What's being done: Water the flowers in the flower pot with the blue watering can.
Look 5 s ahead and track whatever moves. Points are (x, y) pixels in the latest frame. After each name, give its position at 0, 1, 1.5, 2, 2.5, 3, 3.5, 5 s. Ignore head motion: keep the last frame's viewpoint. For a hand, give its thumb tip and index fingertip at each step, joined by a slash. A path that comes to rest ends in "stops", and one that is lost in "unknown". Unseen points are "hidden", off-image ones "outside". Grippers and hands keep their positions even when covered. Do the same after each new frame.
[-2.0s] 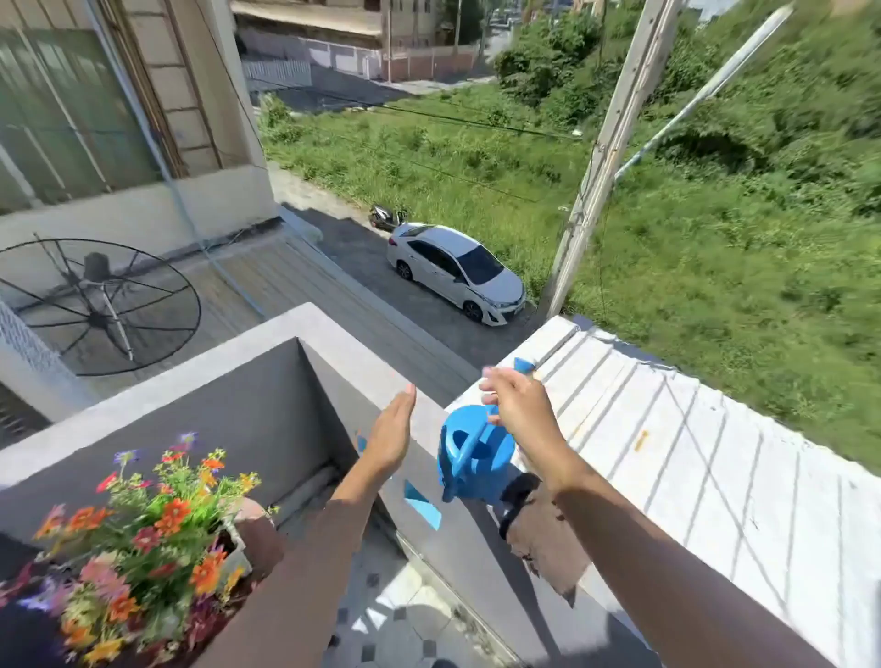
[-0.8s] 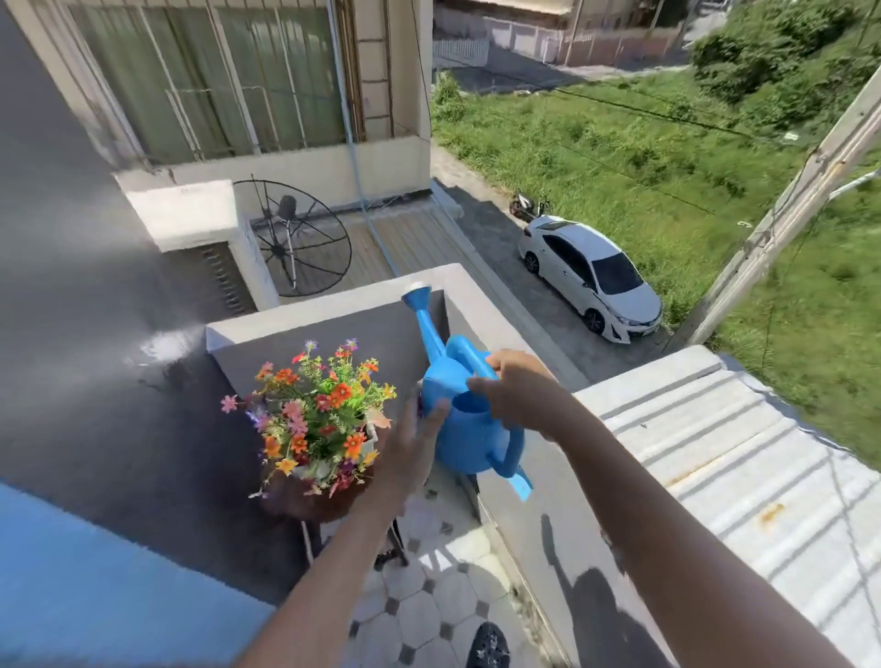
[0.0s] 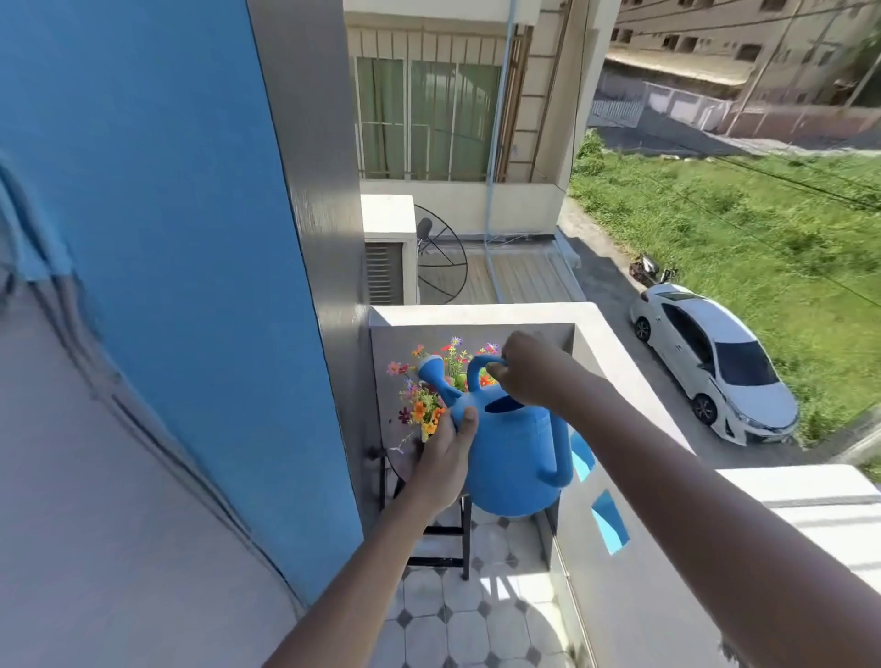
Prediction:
blue watering can: (509, 448) (543, 415) (593, 414) (574, 395) (524, 403) (531, 443) (559, 475) (587, 436)
left hand: (472, 412)/(485, 418) (515, 375)/(520, 384) (568, 372)/(568, 386) (542, 356)/(546, 369) (489, 367)/(501, 378) (496, 397)/(502, 408) (519, 435)/(521, 442) (558, 388)/(556, 405)
right hand: (494, 359)/(516, 371) (533, 335)/(550, 350) (582, 335)/(594, 344) (554, 325)/(576, 327) (505, 330)/(523, 337) (510, 354)/(528, 372) (528, 383)/(539, 400) (564, 353)/(585, 368)

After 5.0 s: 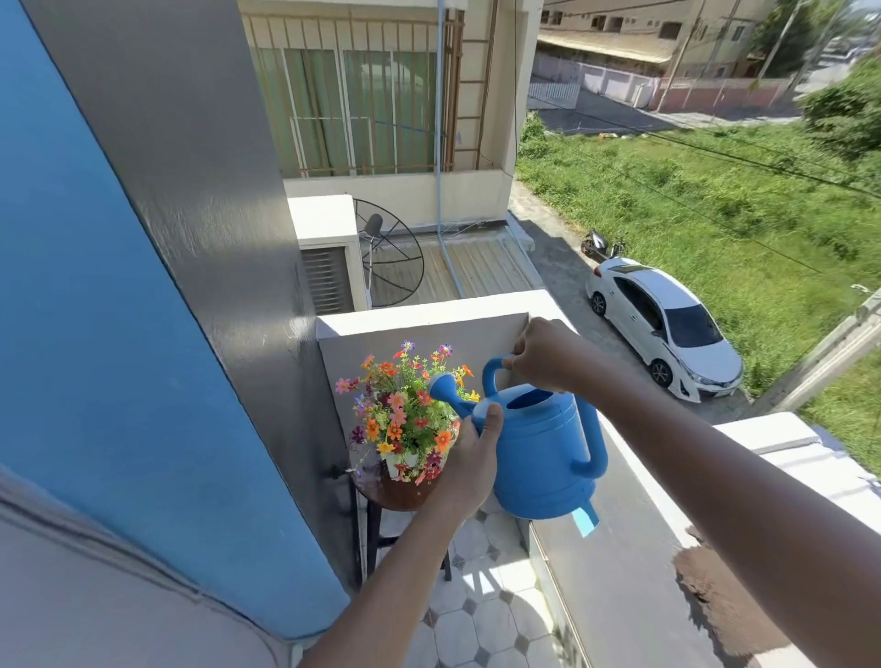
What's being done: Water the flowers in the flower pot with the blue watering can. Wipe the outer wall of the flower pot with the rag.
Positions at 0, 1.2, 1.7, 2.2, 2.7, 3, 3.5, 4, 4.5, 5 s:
blue watering can: (537, 449) (483, 442) (500, 464) (519, 467) (583, 453) (653, 458) (675, 458) stops
brown rag: (725, 601) (725, 601) (725, 601) (725, 601) (725, 601) (725, 601) (725, 601) (725, 601) (785, 561) (782, 534)
left hand: (504, 400)/(508, 412) (443, 389)/(457, 406) (457, 412)/(467, 431) (503, 425)/(496, 431) (580, 415)/(563, 405) (660, 430)/(639, 429) (668, 427)/(667, 429) (692, 387)/(680, 382) (742, 578)/(733, 529) (729, 529)/(715, 544)
right hand: (509, 358)/(530, 373) (451, 352)/(470, 366) (459, 373)/(481, 380) (502, 389)/(526, 420) (622, 419)/(627, 431) (695, 414)/(681, 422) (702, 428)/(698, 431) (754, 459)/(744, 457) (770, 587)/(776, 564) (760, 559)/(763, 567)

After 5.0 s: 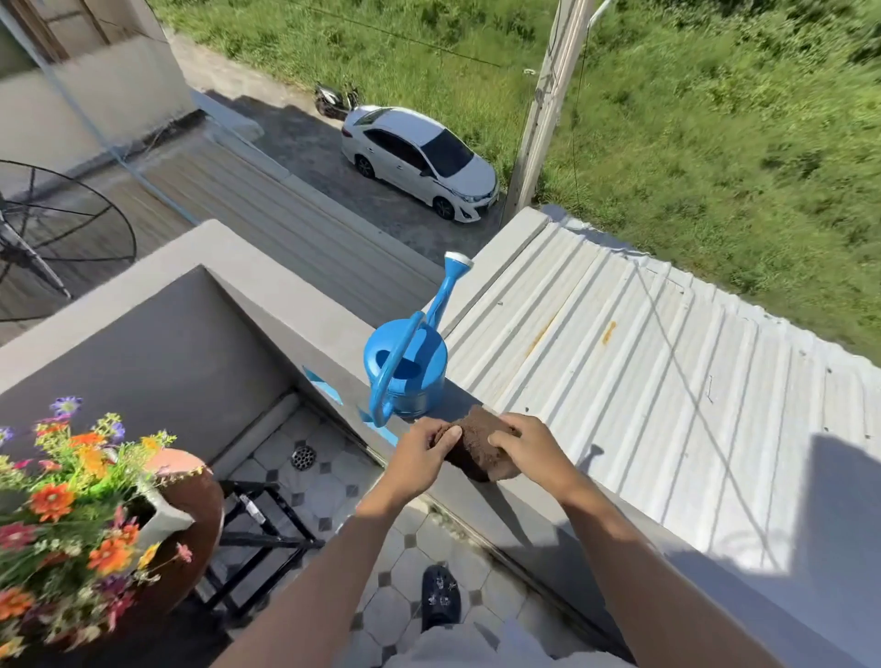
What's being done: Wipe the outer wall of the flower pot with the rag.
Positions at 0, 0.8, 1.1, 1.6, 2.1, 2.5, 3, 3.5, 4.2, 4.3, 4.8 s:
white pot of colorful flowers: (76, 530) (76, 530) (76, 530) (88, 540) (51, 543) outside outside outside outside outside outside
brown rag: (478, 443) (155, 600) (190, 534) (170, 471) (161, 469) (19, 470) outside outside outside outside outside
left hand: (458, 427)/(454, 448) (90, 587)/(108, 584) (145, 544)/(154, 521) (137, 524)/(161, 515) (90, 548)/(93, 544) outside outside outside outside outside outside
right hand: (491, 438)/(494, 445) (183, 565)/(198, 568) (212, 509)/(221, 513) (182, 461)/(187, 455) (172, 453)/(185, 447) (72, 420)/(73, 436) outside outside outside outside outside

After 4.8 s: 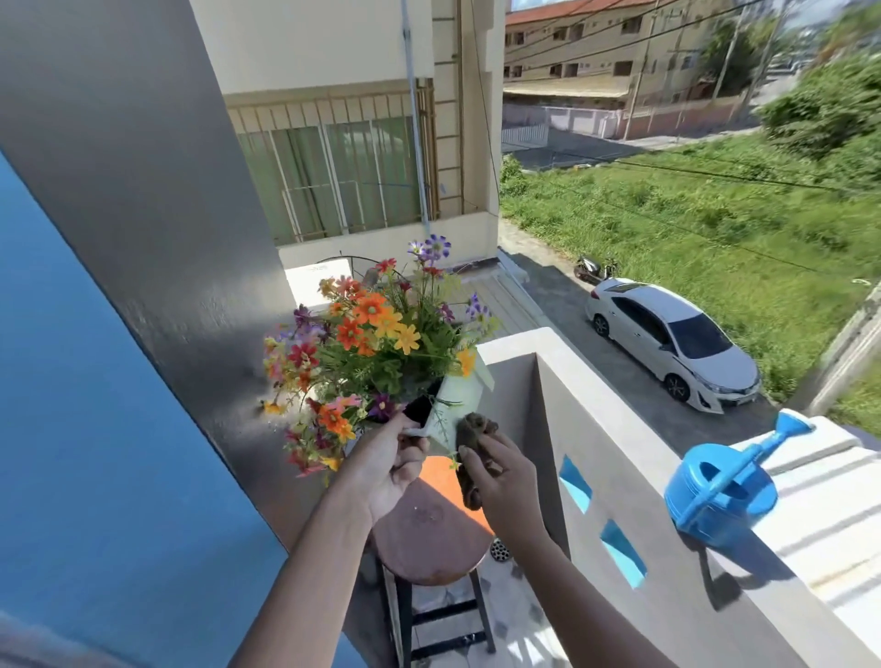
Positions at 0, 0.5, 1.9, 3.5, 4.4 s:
white pot of colorful flowers: (385, 365) (394, 371) (452, 308) (494, 293) (461, 315)
brown rag: (475, 452) (481, 442) (519, 364) (544, 379) (526, 333)
left hand: (416, 424)/(414, 432) (429, 424)/(432, 434) (480, 357)/(484, 365) (487, 347)/(505, 368) (465, 364)/(484, 371)
right hand: (466, 448)/(466, 452) (472, 440)/(472, 446) (518, 365)/(509, 357) (536, 335)/(540, 333) (519, 330)/(508, 320)

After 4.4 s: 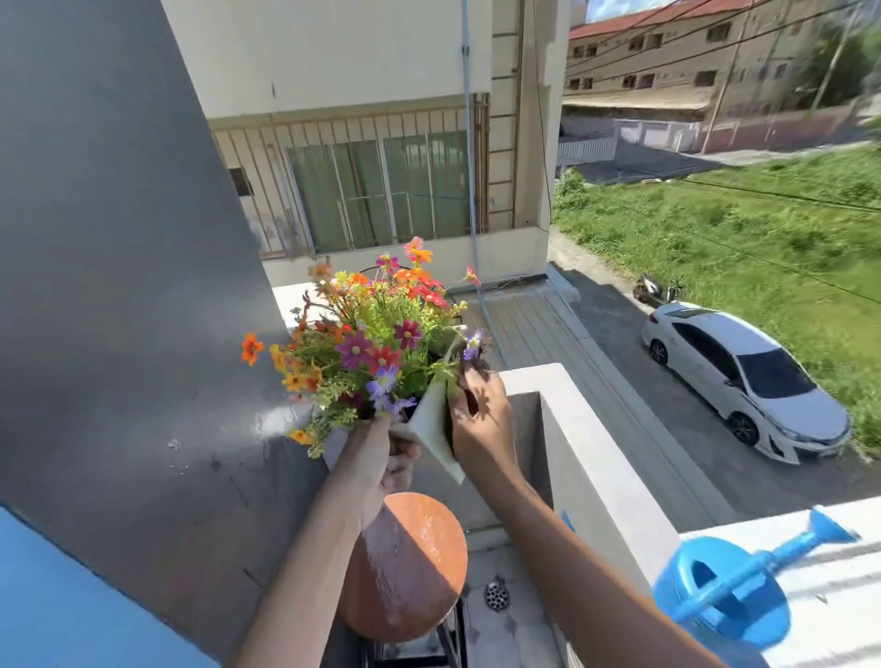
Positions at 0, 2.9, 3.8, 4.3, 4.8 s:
white pot of colorful flowers: (381, 366) (415, 377) (406, 372) (388, 359) (379, 346)
brown rag: (465, 390) (507, 446) (455, 467) (471, 393) (438, 433)
left hand: (390, 419)/(403, 432) (349, 410)/(356, 426) (436, 419)/(447, 446) (386, 416)/(401, 430) (371, 410)/(388, 423)
right hand: (456, 386)/(447, 372) (493, 387)/(514, 391) (441, 423)/(451, 439) (465, 363)/(459, 354) (430, 454)/(420, 444)

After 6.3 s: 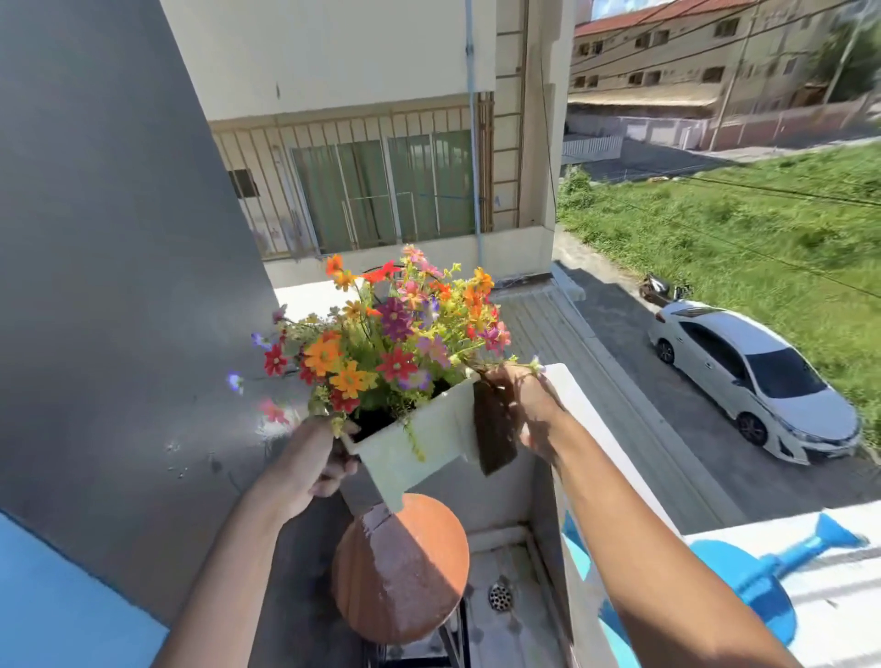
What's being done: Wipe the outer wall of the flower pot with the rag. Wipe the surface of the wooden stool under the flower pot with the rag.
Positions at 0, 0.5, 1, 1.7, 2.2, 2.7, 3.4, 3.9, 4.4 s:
white pot of colorful flowers: (403, 379) (412, 386) (425, 371) (346, 392) (326, 382) (348, 400) (329, 408) stops
brown rag: (494, 424) (476, 456) (458, 487) (430, 434) (370, 450) (416, 486) (352, 589) (379, 545) (403, 507)
left hand: (343, 430)/(350, 438) (346, 396)/(356, 427) (422, 424)/(439, 472) (353, 440)/(367, 463) (342, 423)/(347, 436) (352, 445)/(366, 445) (336, 441)/(346, 442) (337, 436)/(345, 435) (334, 437)/(340, 438)

